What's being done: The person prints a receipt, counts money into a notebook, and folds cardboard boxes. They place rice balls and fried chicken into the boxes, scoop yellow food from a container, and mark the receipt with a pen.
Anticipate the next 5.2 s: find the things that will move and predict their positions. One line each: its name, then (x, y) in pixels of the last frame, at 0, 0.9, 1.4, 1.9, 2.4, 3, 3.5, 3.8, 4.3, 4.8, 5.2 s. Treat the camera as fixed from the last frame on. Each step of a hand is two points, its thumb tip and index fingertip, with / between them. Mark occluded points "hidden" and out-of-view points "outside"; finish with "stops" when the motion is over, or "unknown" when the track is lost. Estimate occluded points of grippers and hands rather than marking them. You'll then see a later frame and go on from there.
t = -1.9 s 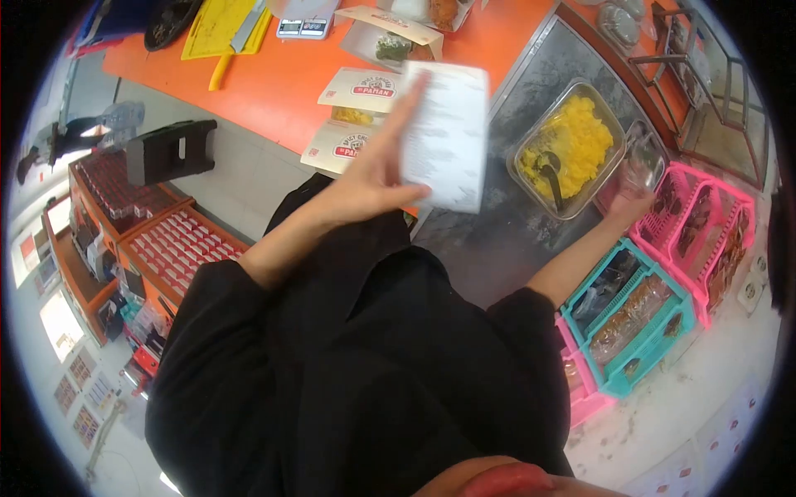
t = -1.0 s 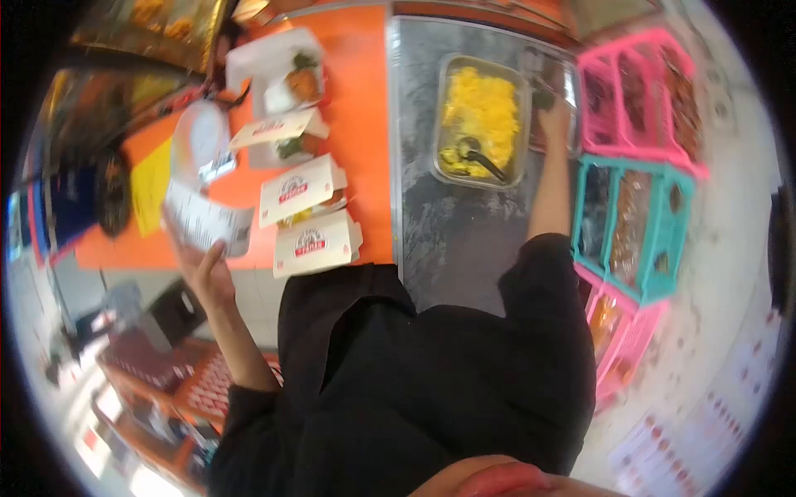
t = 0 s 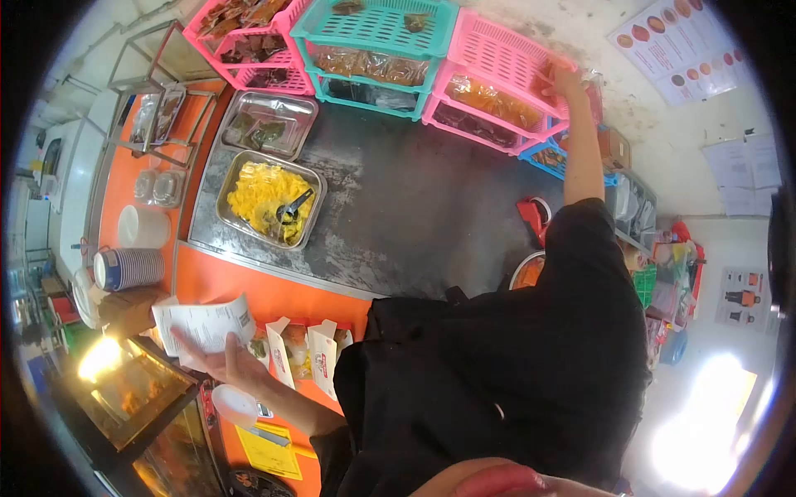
white paper receipt: (205, 326) (293, 468) (280, 448) (280, 300) (287, 258) (289, 256) (326, 256) (355, 255) (336, 271) (320, 287) (266, 400)
yellow-orange sauce packet: hidden hidden hidden hidden hidden hidden hidden hidden hidden (477, 92) (363, 237)
small red sauce packet: (547, 84) (342, 357) hidden hidden hidden hidden hidden hidden hidden hidden hidden
left hand: (233, 337)/(178, 325) (317, 488)/(276, 493) (307, 471)/(258, 473) (278, 333)/(219, 323) (270, 284)/(226, 296) (274, 295)/(237, 286) (317, 277)/(281, 252) (330, 267)/(313, 246) (318, 285)/(304, 258) (301, 306)/(288, 285) (280, 404)/(250, 409)
right hand: (547, 81)/(549, 57) (331, 365)/(326, 355) (333, 376)/(323, 370) (345, 127)/(340, 120) (340, 73)/(349, 57) (346, 71)/(355, 68) (487, 96)/(500, 92) (481, 90)/(497, 79) (474, 96)/(476, 88) (472, 103)/(471, 98) (354, 250)/(349, 246)

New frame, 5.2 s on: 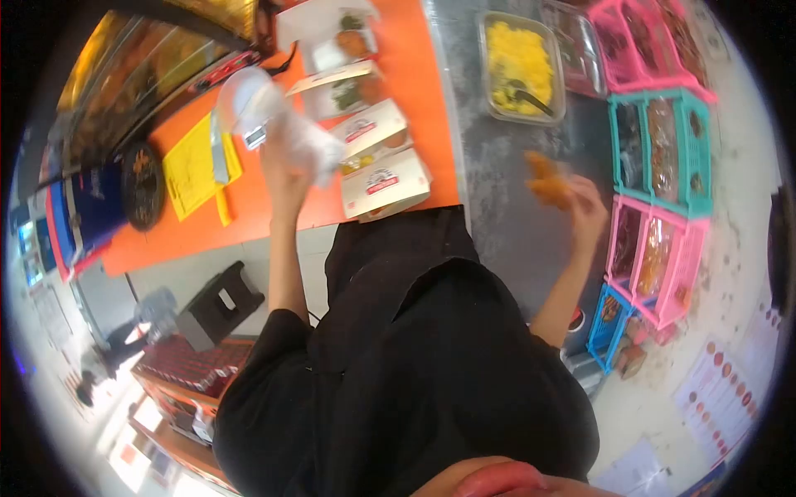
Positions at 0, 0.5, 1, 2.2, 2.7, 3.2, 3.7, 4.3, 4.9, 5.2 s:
white paper receipt: (292, 134) (292, 110) (212, 202) (248, 176) (459, 259) (504, 207) stops
black pen: hidden hidden hidden hidden (506, 314) (538, 245) (524, 212) (522, 218) stops
yellow-orange sauce packet: (547, 184) (367, 138) (349, 127) (331, 53) stops
left hand: (321, 156)/(291, 120) (295, 130)/(272, 111) (220, 201)/(202, 197) (230, 192)/(218, 161) (457, 269)/(489, 245) (507, 213)/(518, 186) (503, 201)/(514, 179) stops
right hand: (565, 190)/(567, 185) (355, 123)/(353, 123) (320, 107)/(326, 111) (366, 26)/(363, 21) (502, 302)/(520, 312) (544, 236)/(541, 230) (531, 192)/(523, 194) (531, 199)/(523, 200) stops

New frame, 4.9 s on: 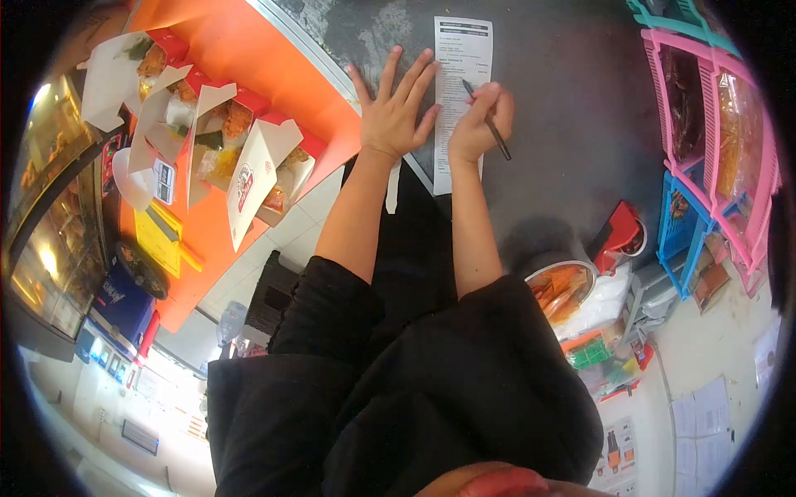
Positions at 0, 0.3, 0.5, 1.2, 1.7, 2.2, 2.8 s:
black pen: (486, 119) (482, 124) (494, 126) (477, 135) (484, 143) (494, 153) (475, 169)
right hand: (487, 82)/(473, 90) (487, 87)/(474, 95) (496, 91)/(480, 100) (478, 99)/(467, 109) (480, 105)/(468, 116) (497, 119)/(479, 130) (470, 133)/(463, 143)

